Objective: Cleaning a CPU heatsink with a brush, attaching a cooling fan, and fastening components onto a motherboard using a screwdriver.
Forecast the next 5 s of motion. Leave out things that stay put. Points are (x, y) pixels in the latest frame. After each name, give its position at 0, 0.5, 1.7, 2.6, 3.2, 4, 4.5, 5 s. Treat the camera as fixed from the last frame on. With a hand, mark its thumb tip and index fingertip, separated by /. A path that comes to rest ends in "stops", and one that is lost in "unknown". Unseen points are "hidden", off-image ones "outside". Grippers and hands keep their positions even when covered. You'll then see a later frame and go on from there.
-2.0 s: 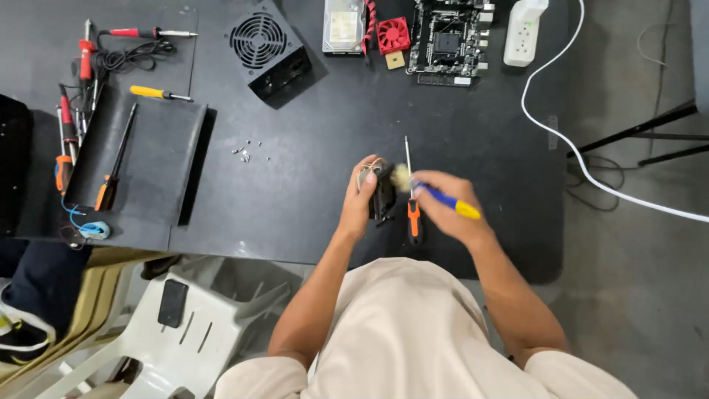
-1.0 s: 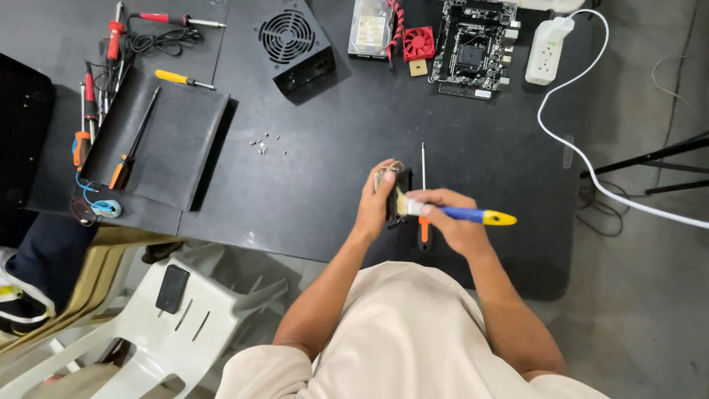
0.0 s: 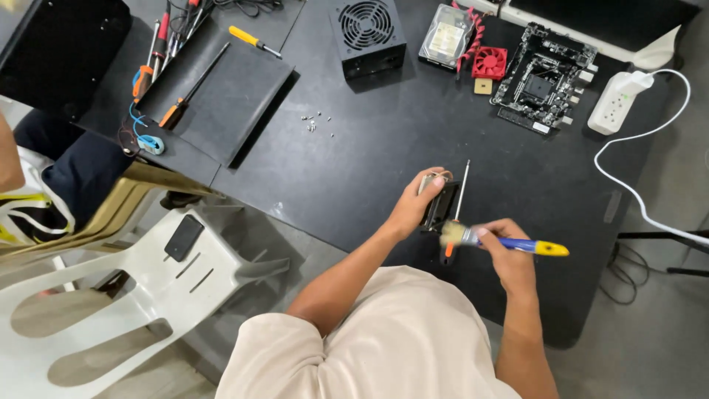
metal CPU heatsink: (439, 205) (457, 227) (459, 232) (459, 236) (446, 232) (439, 233) (442, 225) (444, 219)
blue and yellow paintbrush: (504, 242) (477, 242) (495, 237) (484, 252) (479, 256) (475, 255) (469, 255) (478, 248)
left hand: (442, 178)/(444, 167) (468, 218)/(485, 198) (473, 223)/(486, 201) (469, 222)/(486, 203) (446, 190)/(482, 207) (439, 189)/(478, 210) (433, 183)/(478, 206) (431, 178)/(476, 202)
right hand: (481, 230)/(481, 228) (462, 226)/(471, 219) (472, 227)/(487, 214) (466, 238)/(474, 229) (454, 260)/(466, 251) (453, 254)/(461, 246) (445, 254)/(465, 235) (457, 251)/(475, 221)

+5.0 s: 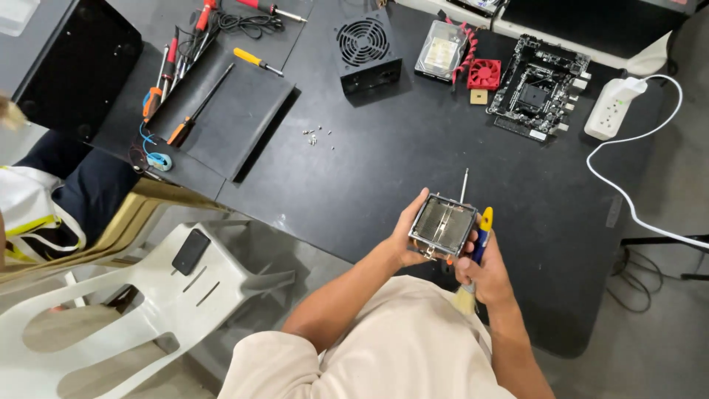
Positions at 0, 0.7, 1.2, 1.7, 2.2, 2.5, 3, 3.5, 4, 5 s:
metal CPU heatsink: (443, 227) (448, 232) (441, 226) (444, 227) (448, 228) (446, 228) (443, 219) (451, 226) (447, 222) (448, 203)
blue and yellow paintbrush: (477, 255) (483, 257) (478, 256) (481, 256) (489, 258) (488, 258) (544, 259) (523, 238) (499, 222) (522, 230)
left hand: (428, 188)/(473, 210) (437, 189)/(470, 215) (433, 186)/(473, 218) (437, 186)/(472, 218) (441, 189)/(471, 221) (436, 190)/(466, 221) (439, 184)/(458, 194) (460, 203)/(458, 194) (456, 195)/(458, 190) (446, 179)/(452, 167)
right hand: (457, 259)/(474, 229) (461, 264)/(480, 216) (451, 264)/(473, 217) (451, 265)/(472, 220) (454, 269)/(471, 228) (448, 266)/(465, 223) (553, 236)/(522, 221) (469, 231)/(467, 216) (469, 215)/(473, 207) (475, 213)/(480, 200)

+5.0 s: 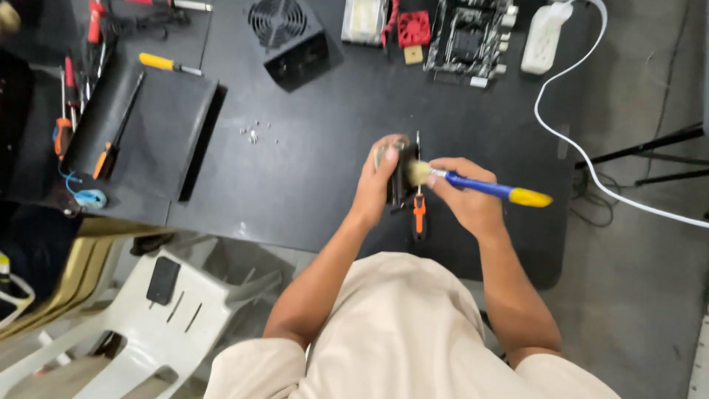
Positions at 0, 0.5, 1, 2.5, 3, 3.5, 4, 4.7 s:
metal CPU heatsink: (401, 174) (399, 174) (399, 183) (397, 173) (389, 162) (391, 150) (396, 152) (415, 167)
blue and yellow paintbrush: (476, 185) (476, 184) (508, 203) (477, 201) (512, 192) (502, 194) (537, 214) (466, 195)
left hand: (392, 150)/(398, 135) (378, 149)/(399, 134) (386, 153)/(401, 151) (388, 151)/(375, 157) (348, 125)/(369, 145) (353, 99)/(368, 128) (359, 99)/(374, 127) (394, 129)/(397, 140)
right hand: (428, 178)/(431, 164) (436, 162)/(436, 154) (451, 183)/(454, 169) (437, 187)/(427, 175) (448, 169)/(446, 155) (451, 177)/(445, 171) (515, 193)/(478, 185) (445, 166)/(445, 143)

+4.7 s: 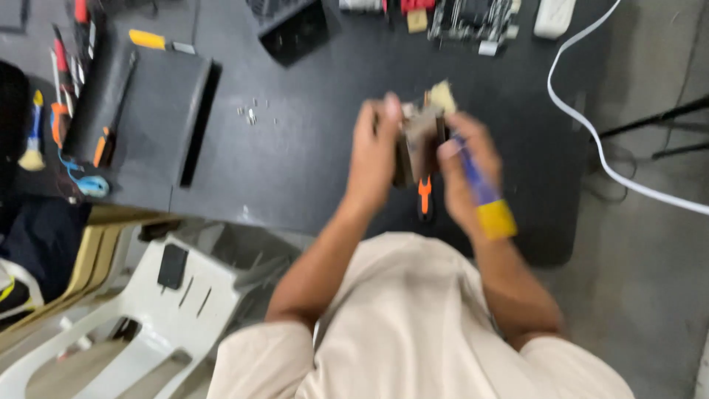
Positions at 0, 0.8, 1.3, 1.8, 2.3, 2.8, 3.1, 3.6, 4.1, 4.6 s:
metal CPU heatsink: (418, 144) (391, 161) (391, 160) (396, 161) (393, 151) (386, 159) (386, 150) (382, 143) (383, 139) (385, 135)
blue and yellow paintbrush: (472, 172) (447, 223) (473, 192) (482, 177) (484, 184) (497, 162) (496, 157) (486, 170) (479, 187) (478, 197)
left hand: (394, 104)/(398, 116) (390, 118)/(384, 114) (392, 119)/(392, 120) (396, 118)/(396, 118) (387, 110)/(383, 111) (390, 112)/(386, 111) (407, 134)/(371, 113) (406, 130)/(366, 110) (398, 118)/(360, 106) (394, 117)/(362, 103)
right hand: (449, 142)/(449, 118) (412, 217)/(397, 202) (427, 196)/(418, 182) (438, 169)/(435, 141) (424, 194)/(418, 181) (438, 164)/(439, 143) (446, 150)/(450, 138) (441, 170)/(437, 157) (429, 183)/(430, 169) (426, 200)/(426, 188)

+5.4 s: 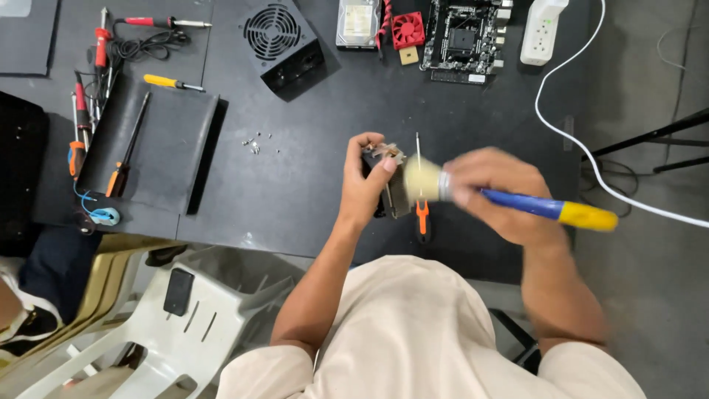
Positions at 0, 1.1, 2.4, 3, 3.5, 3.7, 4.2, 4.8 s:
metal CPU heatsink: (387, 181) (392, 195) (387, 186) (374, 172) (362, 164) (355, 167) (361, 168) (351, 170)
blue and yellow paintbrush: (507, 199) (448, 196) (459, 195) (469, 202) (416, 224) (413, 230) (424, 228) (442, 208)
left hand: (395, 161)/(381, 140) (356, 154)/(395, 163) (370, 149)/(393, 147) (348, 142)/(381, 148) (318, 150)/(359, 147) (314, 152)/(354, 148) (319, 150)/(357, 149) (314, 156)/(353, 151)
right hand: (453, 192)/(451, 191) (421, 185)/(415, 163) (415, 196)/(411, 186) (441, 190)/(429, 181) (391, 211)/(386, 203) (384, 220)/(378, 212) (394, 221)/(387, 211) (416, 191)/(408, 186)

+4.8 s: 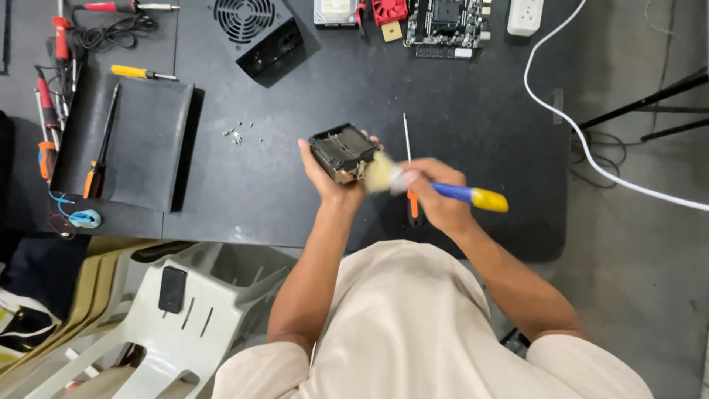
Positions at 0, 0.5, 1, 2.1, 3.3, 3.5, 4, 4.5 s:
metal CPU heatsink: (342, 153) (350, 155) (354, 172) (365, 173) (346, 187) (348, 186) (347, 185) (355, 167)
blue and yellow paintbrush: (438, 188) (462, 166) (478, 150) (451, 166) (448, 171) stops
small red cooling fan: (389, 9) (389, 9) (389, 9) (389, 9) (389, 9) (392, 0) outside (423, 80)
left hand: (303, 140)/(343, 132) (307, 139)/(360, 125) (321, 136)/(369, 138) (325, 142)/(371, 140) (318, 165)/(353, 159) (319, 164)/(354, 157) (321, 163)/(354, 160) (326, 147)/(348, 140)
right hand: (410, 172)/(402, 166) (447, 145)/(435, 149) (462, 123)/(438, 135) (404, 160)/(396, 163) (407, 47)/(418, 35) (382, 13)/outside outside (441, 70)/(417, 50)

